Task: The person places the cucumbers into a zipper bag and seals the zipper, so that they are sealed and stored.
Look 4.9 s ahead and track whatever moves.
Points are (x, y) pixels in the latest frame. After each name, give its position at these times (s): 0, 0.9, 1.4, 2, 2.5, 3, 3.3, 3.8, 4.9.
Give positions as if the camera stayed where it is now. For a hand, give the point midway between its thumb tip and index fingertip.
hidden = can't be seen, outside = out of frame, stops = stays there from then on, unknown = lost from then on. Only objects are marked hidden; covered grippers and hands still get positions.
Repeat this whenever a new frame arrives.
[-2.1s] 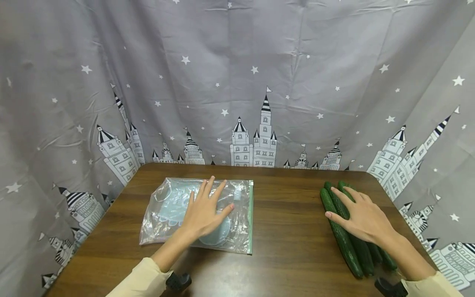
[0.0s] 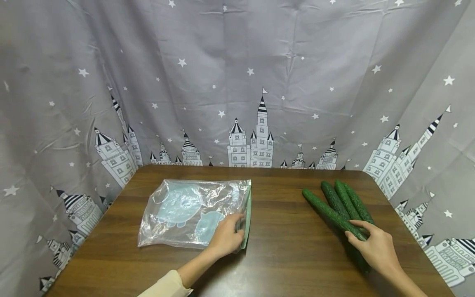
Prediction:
green cucumber: (335, 217) (331, 204) (310, 200) (281, 200) (266, 197) (250, 196) (245, 196) (236, 195) (229, 194)
right hand: (337, 226) (338, 207) (320, 203) (291, 197) (276, 195) (261, 193) (256, 192) (248, 191) (243, 192)

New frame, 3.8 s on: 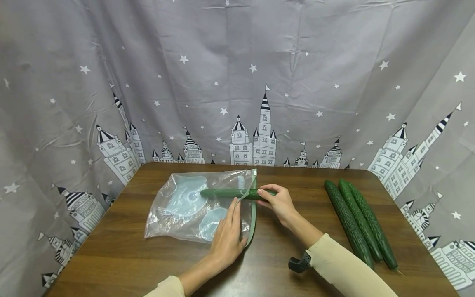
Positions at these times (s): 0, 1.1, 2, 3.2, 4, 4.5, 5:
green cucumber: (238, 194) (231, 192) (219, 191) (210, 197) stops
right hand: (250, 190) (245, 191) (242, 190) (236, 194) (251, 193) (266, 190) (296, 191)

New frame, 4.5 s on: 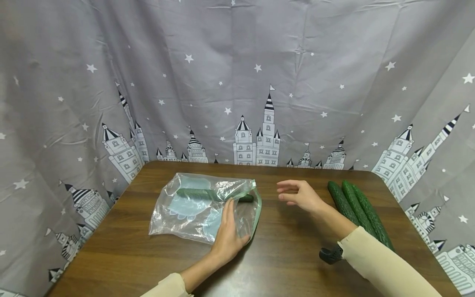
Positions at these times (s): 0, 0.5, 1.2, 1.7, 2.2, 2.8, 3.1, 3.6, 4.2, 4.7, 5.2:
thick dark green cucumber: (350, 218) (350, 218) (350, 218) (350, 218) (350, 218) (350, 218) (353, 229) (352, 223) (349, 207) (339, 201) (323, 205)
right hand: (269, 190) (300, 192) (335, 204) (349, 215) (355, 233) (347, 249) (351, 251) (357, 245) (375, 228) (373, 219) (361, 214)

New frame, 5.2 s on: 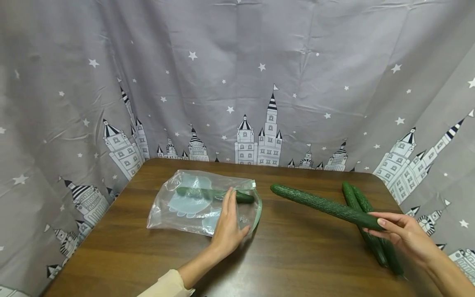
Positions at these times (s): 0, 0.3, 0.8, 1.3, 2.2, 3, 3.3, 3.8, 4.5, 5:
thick dark green cucumber: (328, 207) (312, 210) (286, 209) (259, 203) (223, 200) (206, 205) stops
right hand: (363, 216) (345, 215) (316, 210) (288, 204) (255, 199) (236, 200) (234, 202) (234, 203) (257, 199) (282, 198)

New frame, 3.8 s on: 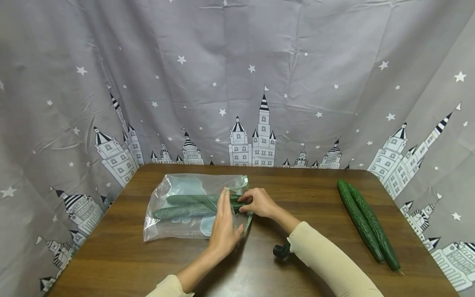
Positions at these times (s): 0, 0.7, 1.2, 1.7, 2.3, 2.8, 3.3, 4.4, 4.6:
green cucumber: (359, 221) (359, 221) (359, 221) (359, 221) (359, 221) (359, 221) (357, 221) (358, 213) (359, 208)
right hand: (230, 205) (252, 200) (277, 198) (309, 201) (344, 211) (353, 222) (352, 233) (367, 222) (371, 219)

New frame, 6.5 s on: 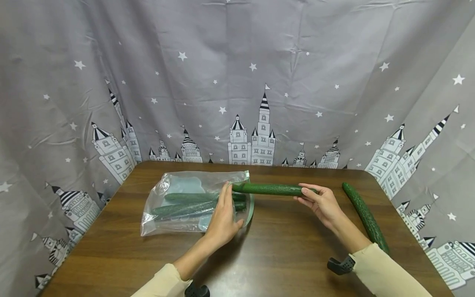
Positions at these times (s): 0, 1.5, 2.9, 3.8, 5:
green cucumber: (273, 189) (224, 187) (209, 185) stops
right hand: (291, 186) (238, 183) (235, 188) (269, 185) (332, 197)

